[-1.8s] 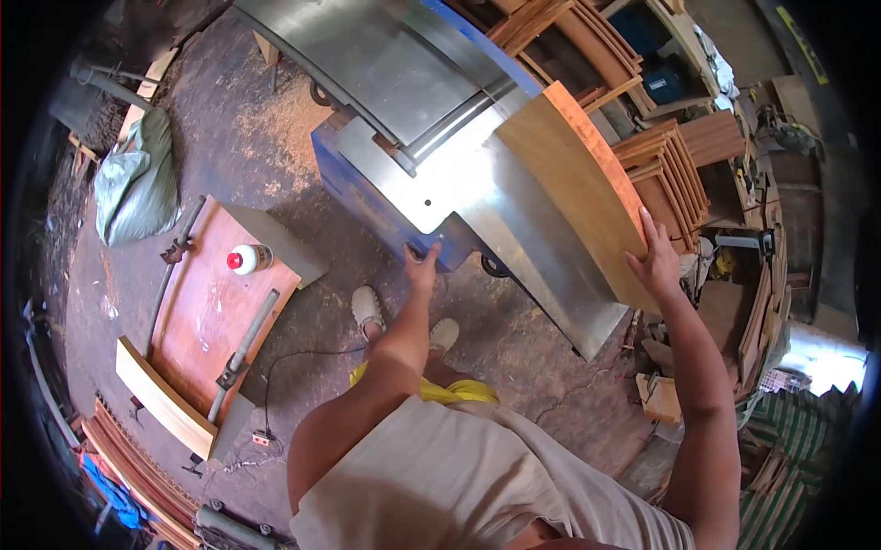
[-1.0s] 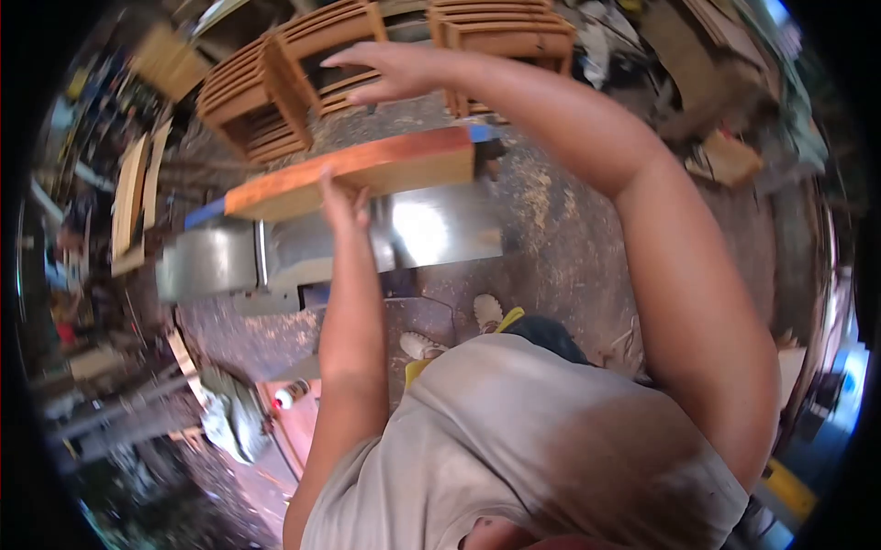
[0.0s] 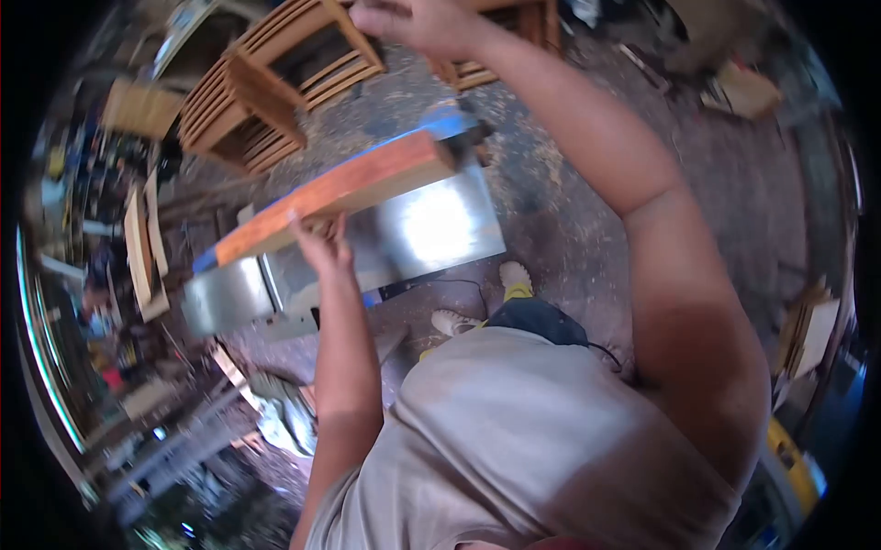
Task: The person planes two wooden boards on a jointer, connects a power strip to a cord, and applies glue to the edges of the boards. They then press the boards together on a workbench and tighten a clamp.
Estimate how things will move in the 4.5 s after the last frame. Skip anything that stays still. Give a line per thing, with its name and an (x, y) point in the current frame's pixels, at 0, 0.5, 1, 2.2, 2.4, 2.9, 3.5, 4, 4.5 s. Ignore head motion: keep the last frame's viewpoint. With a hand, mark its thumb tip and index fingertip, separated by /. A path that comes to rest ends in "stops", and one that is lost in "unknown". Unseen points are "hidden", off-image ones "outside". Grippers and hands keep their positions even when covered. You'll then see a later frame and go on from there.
thick wooden board: (335, 195) (341, 198) (333, 202) (261, 255) (252, 260) (236, 271) (223, 277) (209, 287) (203, 293)
left hand: (290, 214)/(299, 211) (287, 217)/(312, 225) (289, 219)/(304, 224) (254, 238)/(271, 238) (244, 244)/(264, 241) (227, 256)/(248, 256) (208, 269)/(225, 262) (193, 281)/(209, 272) (185, 288)/(200, 278)
right hand: (359, 25)/(350, 8) (621, 131)/(611, 119) (425, 133)/(410, 100) (310, 227)/(266, 226) (295, 235)/(257, 233) (267, 252)/(234, 250) (243, 263)/(215, 262) (223, 275)/(200, 272) (212, 284)/(191, 281)

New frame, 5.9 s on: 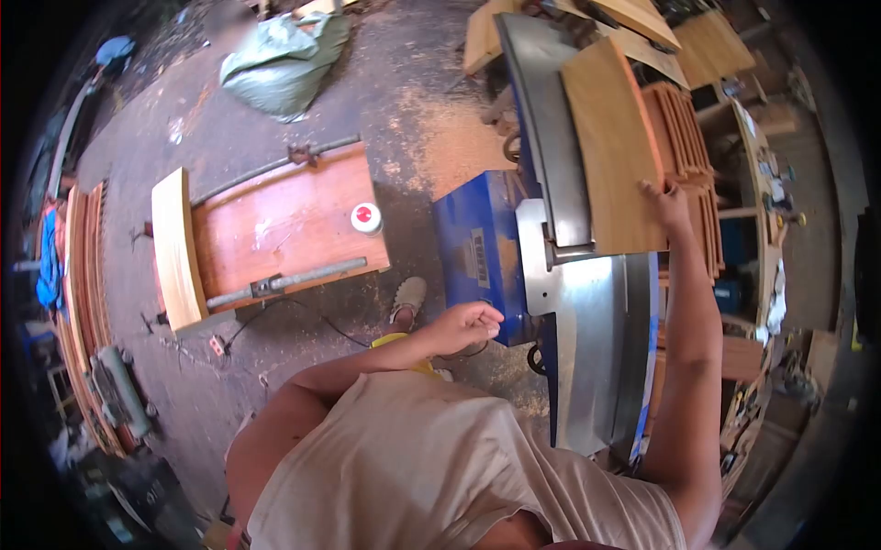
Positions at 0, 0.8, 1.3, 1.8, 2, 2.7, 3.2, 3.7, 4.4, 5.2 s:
thick wooden board: (617, 148) (637, 416) (648, 386) (644, 383) (643, 390) (636, 379) (632, 381) (656, 419) (646, 357) (641, 331)
left hand: (491, 333)/(500, 321) (619, 412)/(614, 405) (662, 405)/(637, 374) (661, 387)/(646, 372) (661, 391)/(647, 372) (660, 382)/(643, 356) (664, 387)/(638, 367) (663, 392)/(643, 365) (657, 363)/(629, 342) (645, 366)/(637, 337)
right hand: (644, 183)/(648, 184) (624, 482)/(643, 470) (641, 437)/(660, 426) (703, 451)/(714, 438) (699, 471)/(710, 457) (677, 472)/(678, 460) (536, 487)/(531, 482) (648, 465)/(665, 458) (640, 405)/(674, 380) (640, 400)/(673, 377)

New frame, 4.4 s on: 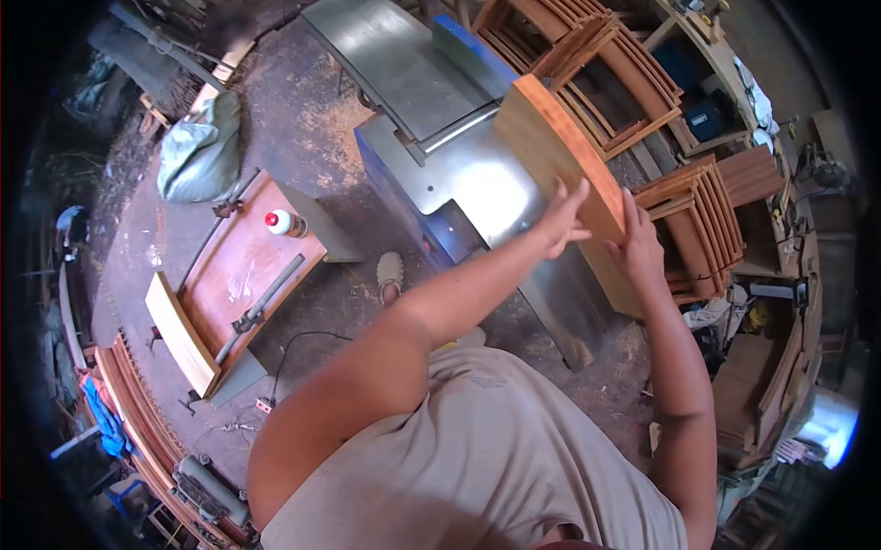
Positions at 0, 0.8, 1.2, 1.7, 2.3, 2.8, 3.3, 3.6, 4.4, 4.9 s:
thick wooden board: (575, 186) (569, 168) (566, 165) (576, 191) (577, 193) (569, 184) (565, 177) (562, 172) (553, 163) (545, 153)
left hand: (586, 181)/(556, 185) (574, 194)/(558, 173) (587, 202)/(557, 173) (609, 201)/(551, 176) (604, 191)/(551, 170) unknown
right hand: (610, 246)/(627, 191) (611, 242)/(632, 192) (609, 238)/(623, 184) (609, 246)/(617, 195) (605, 241)/(612, 188) (600, 230)/(606, 177) (596, 223)/(600, 169) (593, 218)/(597, 165) (585, 206)/(587, 152) (577, 195)/(578, 139)

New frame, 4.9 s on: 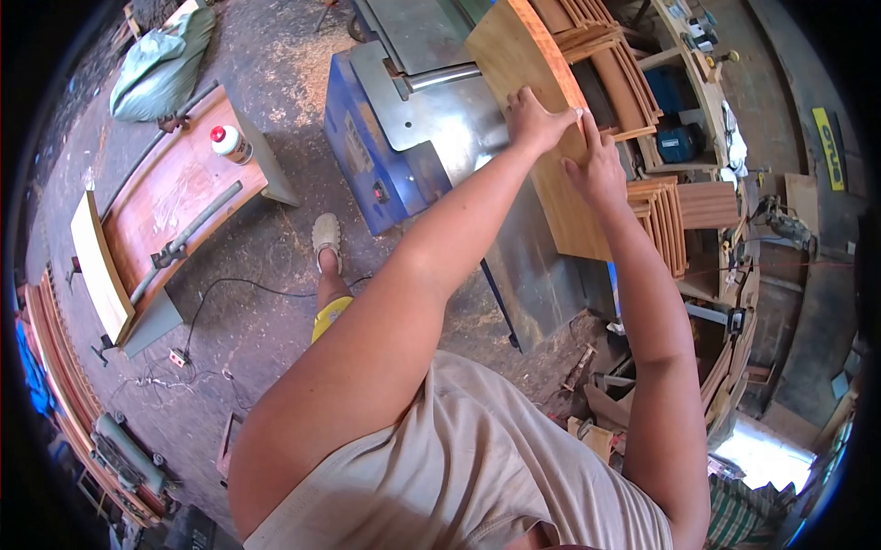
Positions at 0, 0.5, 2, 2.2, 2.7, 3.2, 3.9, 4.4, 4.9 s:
thick wooden board: (546, 117) (540, 100) (518, 73) (516, 73) (511, 64) (502, 49) (493, 38) (488, 30) (485, 25)
left hand: (576, 115)/(523, 90) (567, 97)/(520, 83) (598, 191)/(544, 136) (592, 182)/(544, 132) (595, 166)/(540, 115) (582, 136)/(525, 93) (571, 108)/(513, 73) (562, 94)/(505, 62) (560, 87)/(503, 53)
right hand: (570, 166)/(587, 112) (564, 150)/(579, 97) (545, 106)/(558, 53) (543, 103)/(556, 51) (536, 88)/(549, 38) (522, 63)/(533, 15) (506, 42)/outside (502, 32)/outside (498, 24)/outside

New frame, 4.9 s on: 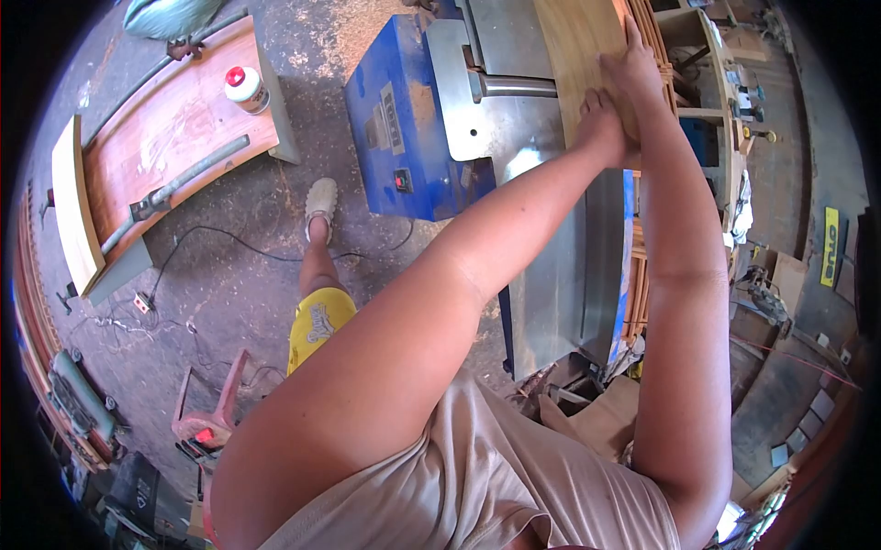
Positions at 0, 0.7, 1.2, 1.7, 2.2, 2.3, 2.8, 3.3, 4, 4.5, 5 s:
thick wooden board: (589, 52) (582, 31) (580, 11) (583, 3) outside outside outside outside outside outside (601, 162)
left hand: (642, 151)/(596, 90) (638, 127)/(591, 65) (634, 110)/(598, 55) (630, 85)/(619, 63) (635, 68)/(628, 56) (633, 65)/(627, 55) (625, 55)/(615, 42) (623, 51)/(615, 36) (608, 36)/(599, 24) (325, 172)/(352, 147) outside
right hand: (600, 55)/(631, 17) (612, 32)/(627, 7) (613, 28)/outside (598, 16)/outside (597, 2)/outside (597, 0)/outside outside outside outside outside (648, 295)/(631, 228)

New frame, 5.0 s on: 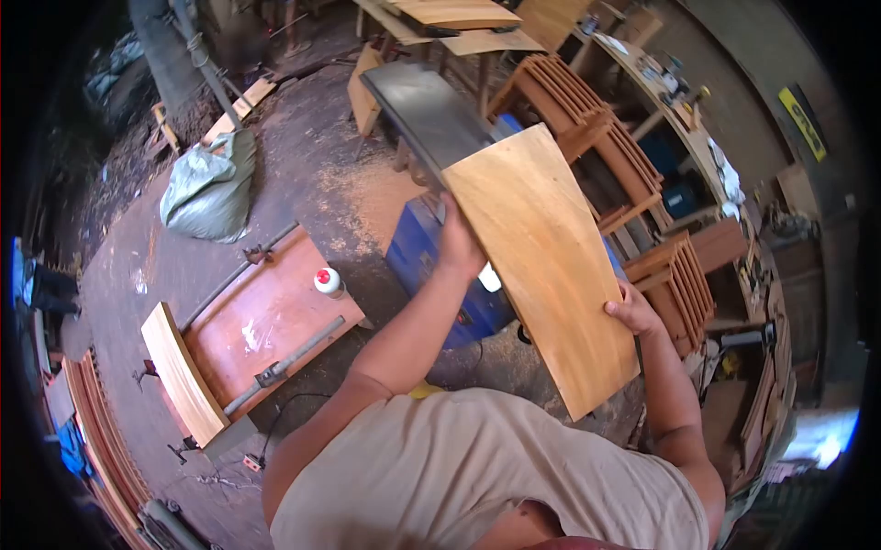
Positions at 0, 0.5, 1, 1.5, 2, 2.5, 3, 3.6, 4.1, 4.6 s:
thick wooden board: (548, 264) (686, 369) (697, 371) (637, 330) (637, 330) (627, 304) (609, 276) (626, 296) (650, 327) (625, 301)
left hand: (446, 192)/(484, 181) (692, 377)/(683, 366) (626, 428)/(623, 416) (645, 335)/(629, 323) (656, 341)/(627, 332) (650, 308)/(626, 308) (641, 291)/(610, 288) (642, 290)/(627, 290) (640, 286)/(616, 278) (628, 280)/(599, 274)
right hand: (606, 309)/(592, 280) (689, 396)/(674, 370) (705, 403)/(701, 382) (651, 358)/(666, 337) (652, 362)/(667, 341) (643, 333)/(658, 312) (632, 308)/(646, 292) (677, 372)/(694, 355) (682, 371)/(692, 354) (648, 345)/(656, 317)

